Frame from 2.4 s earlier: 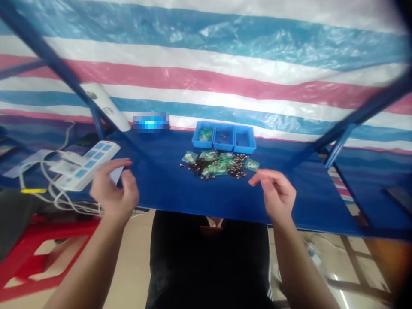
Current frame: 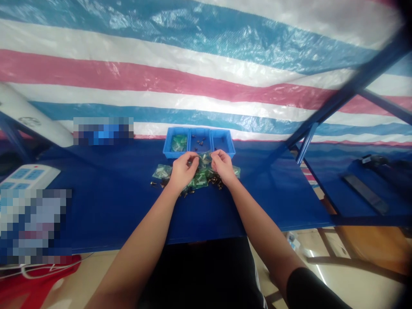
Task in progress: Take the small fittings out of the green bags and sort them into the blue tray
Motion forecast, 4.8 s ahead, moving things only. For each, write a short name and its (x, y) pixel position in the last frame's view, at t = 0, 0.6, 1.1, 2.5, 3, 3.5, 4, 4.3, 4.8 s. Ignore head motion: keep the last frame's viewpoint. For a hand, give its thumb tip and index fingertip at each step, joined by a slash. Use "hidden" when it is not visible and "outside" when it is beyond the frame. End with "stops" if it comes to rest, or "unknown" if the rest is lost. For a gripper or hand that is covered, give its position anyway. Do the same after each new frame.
left hand: (198, 159)/(199, 158) (197, 157)/(197, 157) (197, 156)/(196, 154) (199, 156)/(198, 160) (199, 154)/(198, 158) (196, 153)/(196, 157) (199, 159)/(196, 154) (199, 157)/(195, 151) (199, 158)/(195, 150)

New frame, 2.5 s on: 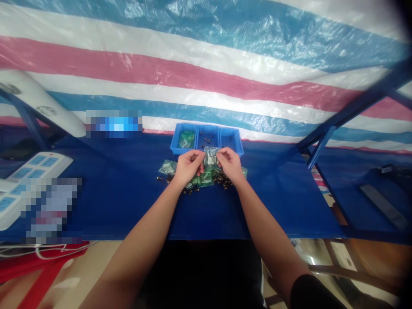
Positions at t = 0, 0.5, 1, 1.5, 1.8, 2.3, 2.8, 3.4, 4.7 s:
left hand: (206, 153)/(205, 158) (206, 152)/(204, 156) (203, 150)/(202, 154) (205, 156)/(203, 151) (205, 155)/(201, 148) (206, 156)/(201, 147) (208, 157)/(205, 151) (209, 157)/(206, 150) (206, 154)/(204, 155)

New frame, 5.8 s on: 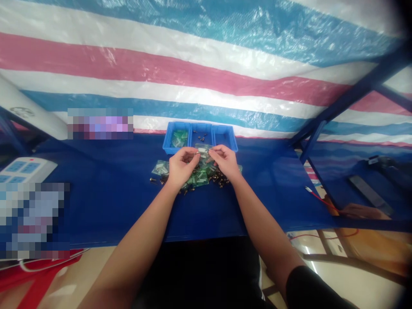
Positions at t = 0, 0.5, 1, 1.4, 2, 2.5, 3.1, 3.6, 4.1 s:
small green plastic bag: (203, 154) (205, 155) (204, 156) (204, 155) (206, 155) (206, 154) (204, 153) (188, 144) (179, 130)
left hand: (201, 156)/(198, 152) (201, 156)/(196, 146) (200, 154)/(195, 144) (200, 153)/(197, 153) (200, 155)/(196, 152) (199, 155)/(200, 152) (203, 156)/(202, 151) (189, 145)/(186, 149) (182, 144)/(172, 135)
right hand: (208, 151)/(211, 151) (208, 151)/(210, 154) (208, 150)/(210, 156) (210, 150)/(210, 154) (208, 153)/(215, 150) (211, 150)/(212, 147) (209, 151)/(206, 152) (209, 154)/(208, 154) (210, 162)/(208, 161)

